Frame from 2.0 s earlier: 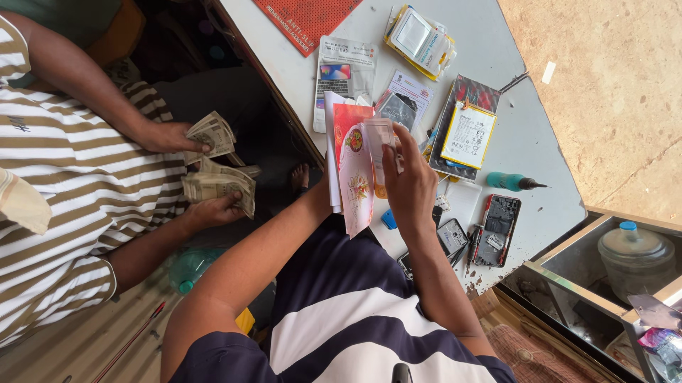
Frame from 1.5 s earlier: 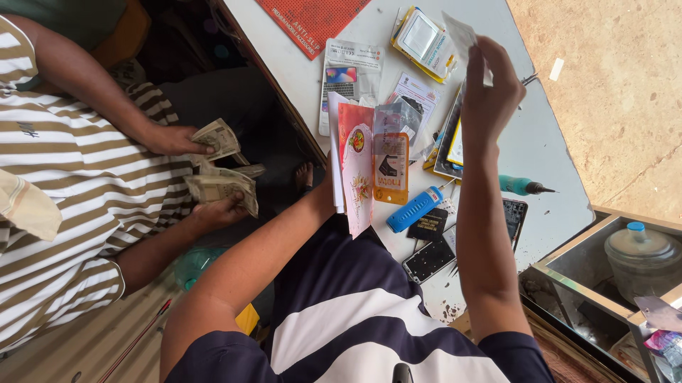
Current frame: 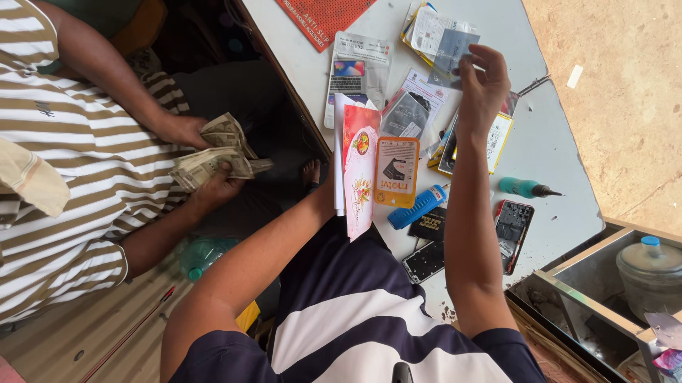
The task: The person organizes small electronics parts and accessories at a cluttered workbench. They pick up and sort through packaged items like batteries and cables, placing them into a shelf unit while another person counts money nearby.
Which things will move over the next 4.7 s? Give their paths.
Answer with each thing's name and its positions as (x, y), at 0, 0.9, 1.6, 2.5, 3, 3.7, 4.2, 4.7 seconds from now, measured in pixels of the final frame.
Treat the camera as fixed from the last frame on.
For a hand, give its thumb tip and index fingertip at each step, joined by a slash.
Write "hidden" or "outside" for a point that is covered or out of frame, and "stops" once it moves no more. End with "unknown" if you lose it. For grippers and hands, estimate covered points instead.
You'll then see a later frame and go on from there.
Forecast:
stack of white papers with pink card cover: (356, 167) (365, 158) (378, 158) (379, 154) (366, 156) stops
clear packet with dark part: (453, 56) (435, 42) stops
small orange card pack: (397, 171) (410, 156) hidden hidden hidden hidden hidden hidden
white accessory packet: hidden hidden hidden hidden (370, 130) (377, 131) (389, 139) (464, 84)
yellow and white AOM package: hidden hidden (370, 151) (365, 153) (379, 120) (421, 143) (425, 141) (400, 157)
right hand: (463, 64)/(470, 51) (414, 159)/(421, 138) (428, 174)/(437, 136) (416, 178)/(427, 157) (372, 176)/(376, 143) (367, 153)/(387, 121) (377, 152)/(389, 132) (484, 100)/(509, 73)

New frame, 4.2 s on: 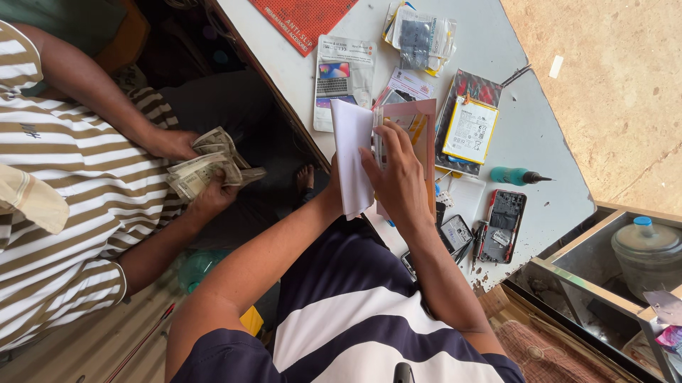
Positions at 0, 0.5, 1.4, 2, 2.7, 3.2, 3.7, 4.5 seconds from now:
stack of white papers with pink card cover: (360, 157) (359, 157) (353, 151) (368, 159) (368, 167) (364, 166) (347, 169) (357, 173)
white accessory packet: (379, 136) (449, 77) (421, 34) (421, 34) (421, 34) (421, 34) (421, 34) hidden
yellow and white AOM package: (416, 136) (393, 155) (388, 146) (394, 153) (387, 162) (479, 136) (427, 22) (419, 36)
left hand: (361, 142)/(380, 144) (351, 138)/(371, 139) (346, 133)/(368, 133) (360, 139)/(383, 141) (364, 150)/(387, 151) (357, 145)/(383, 145) (352, 151)/(380, 151) (359, 143)/(389, 146)
right hand: (368, 150)/(379, 129) (469, 91)/(491, 63) (411, 132)/(422, 104) (429, 166)/(435, 141) (408, 179)/(411, 166) (491, 167)/(494, 166) (442, 54)/(445, 41) (370, 192)/(388, 163)

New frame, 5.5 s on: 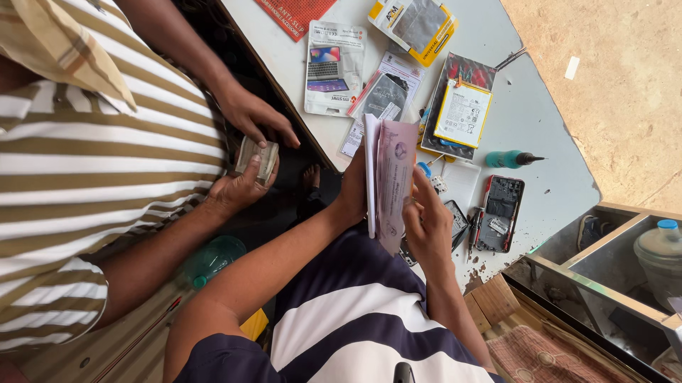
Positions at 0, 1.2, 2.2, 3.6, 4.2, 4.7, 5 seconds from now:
stack of white papers with pink card cover: (389, 181) (396, 179) (411, 210) (378, 177) (360, 191) stops
flat white battery with yellow edges: (462, 113) (462, 113) (462, 113) (424, 158) hidden hidden hidden
black package with blue UNIQUE card: (459, 103) (459, 103) (459, 103) (459, 103) (458, 107) (455, 104) (474, 91)
left hand: (365, 142)/(394, 143) (365, 148)/(389, 145) (406, 206)/(405, 190) (362, 167)/(376, 163) (348, 183)/(359, 177) (347, 180)/(357, 173) (342, 181)/(352, 175)
right hand: (405, 200)/(415, 165) (423, 189)/(443, 158) (434, 215)/(442, 185) (421, 177)/(436, 146) (466, 131)/(499, 112) (461, 122)/(477, 113) (475, 114)/(493, 102)

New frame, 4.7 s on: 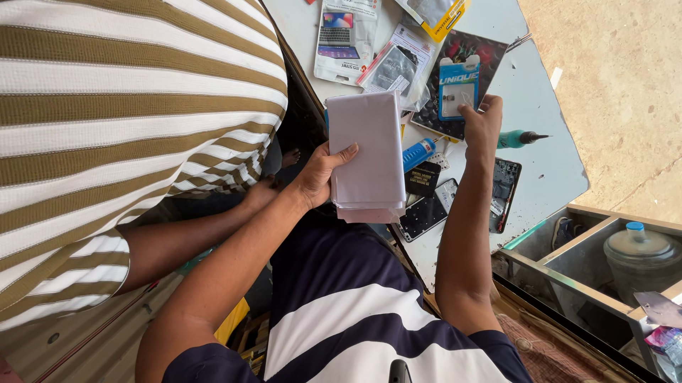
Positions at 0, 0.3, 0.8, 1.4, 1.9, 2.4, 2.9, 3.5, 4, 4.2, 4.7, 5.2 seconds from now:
stack of white papers with pink card cover: (367, 156) (363, 157) (358, 157) (381, 190) (382, 243) (359, 283) (332, 306) (307, 339) (317, 321) (321, 323) (318, 376) (330, 372)
black package with blue UNIQUE card: (460, 85) (480, 72) (506, 85) (443, 161) (450, 233) (438, 288) (425, 345) (370, 343) (360, 381) outside outside outside
left hand: (356, 145)/(365, 142) (350, 147)/(360, 144) (343, 145)/(356, 143) (368, 173)/(383, 171) (374, 225)/(387, 224) (350, 269)/(366, 267) (326, 292)/(345, 293) (309, 321)/(324, 323) (320, 319)/(333, 314) (326, 321)/(336, 316) (329, 368)/(340, 364) (345, 369)/(349, 367)
right hand: (464, 104)/(480, 97) (479, 96)/(496, 86) (504, 114)/(510, 101) (443, 191)/(450, 175) (432, 259)/(445, 246) (424, 314)/(433, 299) (410, 364)/(430, 356) (327, 360)/(330, 354) outside outside outside outside

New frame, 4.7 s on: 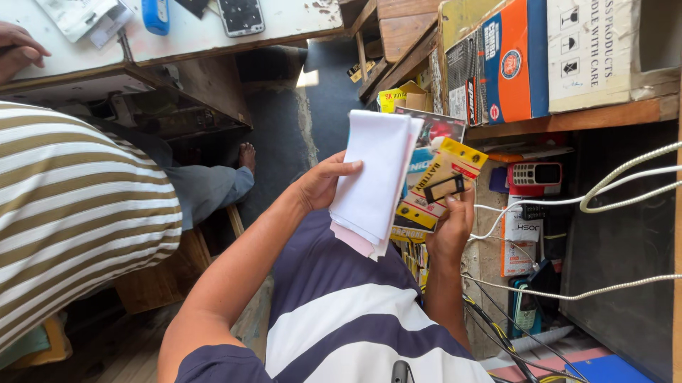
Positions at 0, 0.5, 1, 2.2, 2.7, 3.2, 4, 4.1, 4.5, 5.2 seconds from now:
stack of white papers with pink card cover: (375, 181) (381, 158) (373, 139) (490, 171) (539, 143) (509, 131) (510, 140) stops
black package with blue UNIQUE card: (426, 154) (434, 134) (420, 148) (541, 186) hidden hidden hidden hidden hidden hidden
yellow battery pouch: (442, 184) (439, 181) (457, 193) hidden hidden hidden (570, 178) (562, 181) (491, 195) (404, 153)
small black phone battery: (443, 188) (438, 183) (461, 191) hidden hidden hidden hidden hidden (495, 193) (414, 154)
left hand: (358, 163)/(376, 154) (367, 147)/(383, 146) (365, 131)/(382, 134) (438, 159)/(437, 143) (410, 161)/(408, 167) (409, 160)/(406, 168) (403, 156)/(402, 166) (403, 157)/(401, 166) (408, 156)/(406, 163) (394, 148)/(393, 143)
right hand: (449, 197)/(455, 172) (440, 196)/(448, 186) (459, 210)/(487, 200) (456, 202)/(474, 200) (530, 162)/(550, 163) (541, 147)/(554, 147) (539, 162)/(560, 161) (538, 165)/(562, 166) (478, 200)/(496, 194) (412, 162)/(429, 152)

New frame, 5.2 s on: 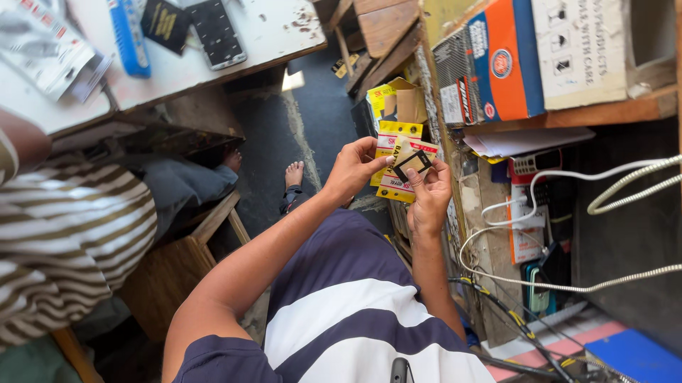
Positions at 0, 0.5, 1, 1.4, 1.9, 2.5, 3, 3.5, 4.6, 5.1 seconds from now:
yellow battery pouch: (402, 162) (372, 166) (336, 166) (355, 182) (369, 178) (357, 166) (357, 170) (297, 155) (339, 140) (357, 158)
small black phone battery: (412, 165) (383, 171) (370, 192) (416, 178) (518, 111) (592, 59) (577, 54) (577, 54) hidden hidden
black smartphone: hidden hidden hidden hidden hidden hidden (337, 340) (344, 172) (338, 187) (260, 205)
left hand: (391, 159)/(390, 153) (366, 161)/(368, 155) (324, 159)/(328, 157) (345, 173)/(349, 172) (366, 182)/(385, 176) (358, 169)/(374, 159) (360, 174)/(373, 164) (308, 152)/(311, 136) (325, 156)/(339, 159) (206, 189)/(256, 170)
right hand: (411, 170)/(427, 157) (381, 176)/(398, 148) (381, 189)/(387, 185) (412, 179)/(429, 157) (516, 126)/(525, 123) (549, 89)/(579, 55) (358, 347)/(312, 342) (365, 208)/(361, 180) (354, 170)/(343, 158) (364, 161)/(360, 144)

